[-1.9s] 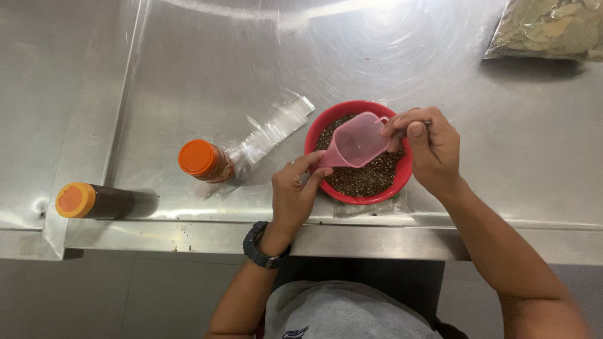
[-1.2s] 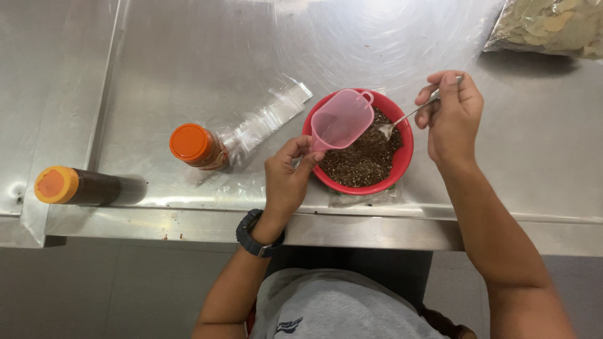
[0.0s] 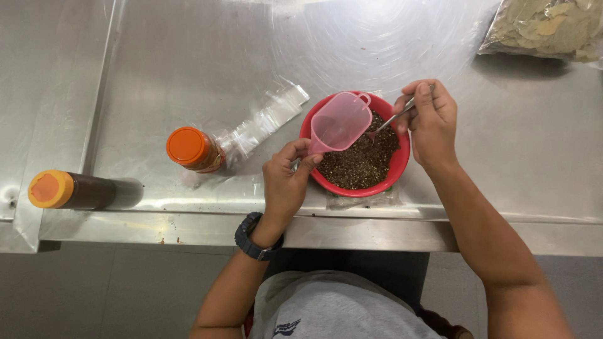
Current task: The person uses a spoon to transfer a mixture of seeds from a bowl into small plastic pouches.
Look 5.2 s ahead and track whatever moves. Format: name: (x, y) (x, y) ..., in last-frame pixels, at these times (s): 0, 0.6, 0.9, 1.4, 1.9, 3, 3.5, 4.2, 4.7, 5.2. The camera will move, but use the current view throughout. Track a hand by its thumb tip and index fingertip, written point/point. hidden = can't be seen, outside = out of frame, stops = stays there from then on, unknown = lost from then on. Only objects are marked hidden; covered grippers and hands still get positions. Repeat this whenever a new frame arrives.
pink plastic funnel: (339, 122) (340, 116) (357, 116) (338, 94) (364, 55) (360, 78) (355, 77) (353, 76) (349, 79) (348, 61)
metal spoon: (394, 117) (412, 111) (392, 102) (495, 72) (360, 92) (305, 155) (279, 174) (345, 156) (337, 154) (327, 152)
long clear plastic pouch: (247, 188) (249, 190) (253, 184) (249, 181) (259, 157) (308, 188) (301, 182) (314, 172) (299, 185) (320, 175)
left hand: (321, 155)/(313, 142) (321, 149)/(314, 138) (334, 151)/(328, 141) (323, 140)/(322, 124) (344, 116)/(336, 104) (338, 133)/(333, 121) (332, 154)/(332, 125) (337, 147)/(339, 134) (320, 159)/(323, 135) (328, 123)/(326, 96)
right hand: (423, 78)/(406, 86) (458, 67)/(446, 71) (452, 56)/(432, 69) (590, 77)/(550, 93) (481, 73)/(442, 58) (337, 133)/(348, 109) (342, 147)/(354, 125) (386, 102)/(382, 79) (389, 106)/(388, 85) (336, 175)/(330, 151)

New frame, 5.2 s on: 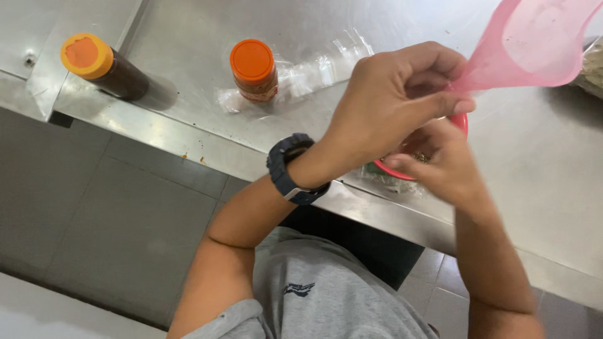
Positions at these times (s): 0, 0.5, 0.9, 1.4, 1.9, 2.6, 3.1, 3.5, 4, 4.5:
pink plastic funnel: (532, 45) (529, 27) (483, 59) (456, 58) (450, 57) (446, 71) (460, 88) (446, 42) (486, 22) (498, 43)
metal spoon: (430, 134) (437, 126) (437, 126) (437, 126) (461, 113) (512, 117) (562, 75) (585, 84) (477, 104) (460, 119)
long clear plastic pouch: (396, 155) (379, 151) (369, 149) (368, 147) (372, 146) (376, 150) (382, 155) (378, 138) (390, 114) (384, 133)
left hand: (469, 104)/(468, 75) (469, 87)/(464, 60) (440, 115)/(444, 97) (426, 110)/(427, 97) (421, 112)/(422, 97) (420, 118)/(418, 104) (426, 132)/(425, 119) (422, 106)/(427, 89) (455, 84)/(450, 56) (440, 110)/(447, 91)
right hand: (394, 161)/(397, 135) (417, 129)/(420, 122) (464, 107)/(469, 105) (453, 136)/(456, 116) (473, 105)/(472, 106) (558, 95)/(536, 91) outside outside (566, 79)/(534, 77) (508, 100)/(564, 57)

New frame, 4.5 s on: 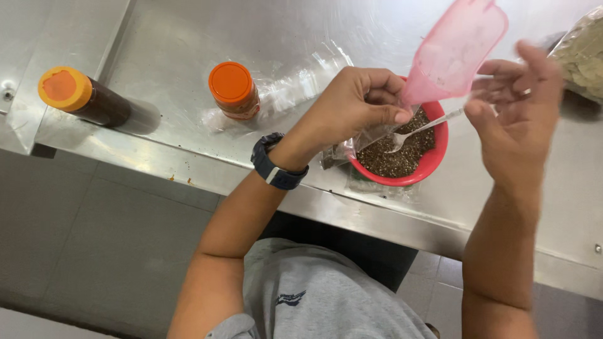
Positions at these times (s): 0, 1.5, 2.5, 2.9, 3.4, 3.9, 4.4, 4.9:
pink plastic funnel: (455, 52) outside (516, 22) (422, 78) (405, 83) (413, 95) (419, 116) (433, 80)
metal spoon: (427, 126) (427, 126) (427, 126) (420, 128) (439, 122) (516, 93) (464, 118) (477, 124)
long clear plastic pouch: (356, 143) (398, 118) (344, 150) (362, 150) (348, 159) (350, 163) (361, 158) (372, 151)
left hand: (407, 119)/(413, 99) outside (449, 76)/(439, 53) (394, 127)/(395, 113) (385, 132)/(386, 115) (389, 135)/(388, 119) (394, 140)/(398, 123) (407, 130)/(407, 110)
right hand: (470, 106)/(517, 63) (335, 166)/(325, 155) (379, 171)/(371, 144) (443, 120)/(451, 106) (471, 105)/(471, 107) (586, 77)/(578, 73) (534, 147)/(522, 127) (453, 127)/(459, 114)

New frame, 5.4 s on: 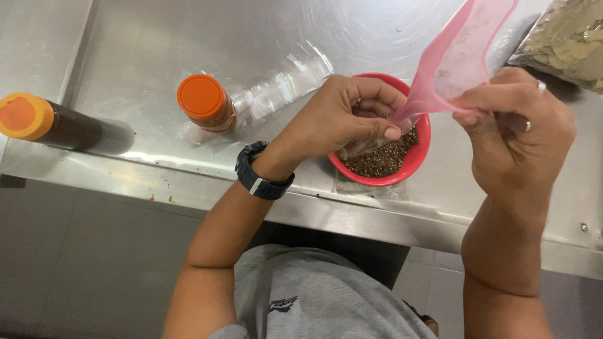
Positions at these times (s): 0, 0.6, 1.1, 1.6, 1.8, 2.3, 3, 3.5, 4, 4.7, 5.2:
pink plastic funnel: (454, 58) (463, 57) (447, 72) (423, 110) (422, 101) (425, 98) (462, 115) (438, 126) stops
metal spoon: (523, 124) (505, 141) (500, 140) (446, 134) (463, 153) (464, 154) (466, 129) (468, 114) (451, 111) (453, 104) (442, 144)
long clear plastic pouch: (363, 148) (376, 143) (359, 153) (366, 146) (365, 136) (368, 134) (374, 139) (376, 142) (375, 136) (374, 134) (399, 105)
left hand: (397, 134)/(405, 109) (402, 128)/(408, 98) (385, 140)/(399, 125) (367, 150)/(376, 136) (363, 138)/(369, 123) (364, 135)/(369, 120) (366, 141)/(365, 135) (370, 148)/(371, 142) (375, 143)/(374, 135) (376, 145)/(380, 129) (398, 109)/(400, 101)
right hand: (447, 110)/(460, 108) (439, 104)/(452, 110) (444, 112)/(448, 112) (421, 143)/(427, 135) (430, 131)/(434, 130) (422, 131)/(424, 128) (472, 119)/(476, 117) (517, 100)/(512, 95) (496, 91)/(489, 91) (463, 146)/(473, 116) (415, 101)/(426, 80)

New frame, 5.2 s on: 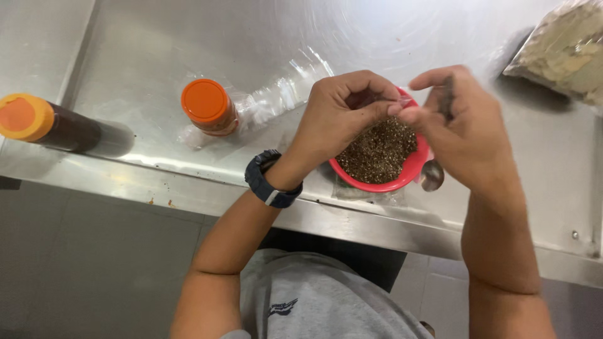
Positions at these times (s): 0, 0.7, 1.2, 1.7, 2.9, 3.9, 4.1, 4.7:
metal spoon: (439, 141) (462, 107) (515, 104) (508, 169) (418, 90) (424, 163) (422, 161) (443, 133)
long clear plastic pouch: (398, 104) (404, 84) (404, 97) (396, 149) (304, 133) (291, 138) stops
long clear plastic pouch: hidden hidden hidden hidden hidden (371, 163) (377, 161) (348, 158)
left hand: (397, 110)/(399, 102) (411, 83)/(395, 82) (353, 132)/(362, 130) (323, 171)/(331, 168) (311, 79)/(309, 74) (391, 196)/(394, 135) (373, 156)/(374, 156) (361, 142)/(362, 150)
right hand: (413, 102)/(425, 82) (415, 74)/(426, 69) (497, 53)/(502, 64) (498, 120)/(496, 131) (328, 83)/(331, 61) (391, 158)/(395, 153) (387, 165)/(389, 138) (488, 133)/(472, 137)

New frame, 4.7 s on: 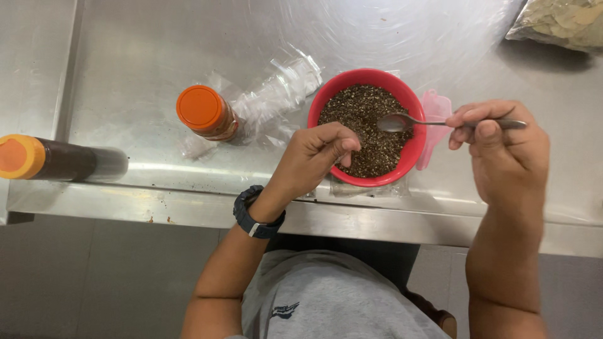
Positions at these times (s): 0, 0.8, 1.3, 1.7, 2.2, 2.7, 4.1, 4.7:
metal spoon: (443, 123) (433, 128) (389, 151) (401, 150) (390, 157) (390, 156) (395, 153) (390, 158)
long clear plastic pouch: (341, 160) (345, 156) (349, 156) (347, 154) (357, 155) (354, 157) (359, 151) (360, 157)
left hand: (353, 142)/(355, 149) (351, 150)/(351, 146) (352, 146)/(355, 139) (355, 163)/(356, 155) (356, 161)/(354, 154) (360, 166)/(350, 146) (354, 156)/(343, 143) (351, 155)/(345, 147)
right hand: (493, 120)/(476, 125) (471, 120)/(455, 121) (361, 154)/(364, 147) (377, 155)/(380, 151) (367, 160)/(371, 156) (374, 158)/(379, 157) (378, 151)/(377, 150) (371, 157)/(372, 156)

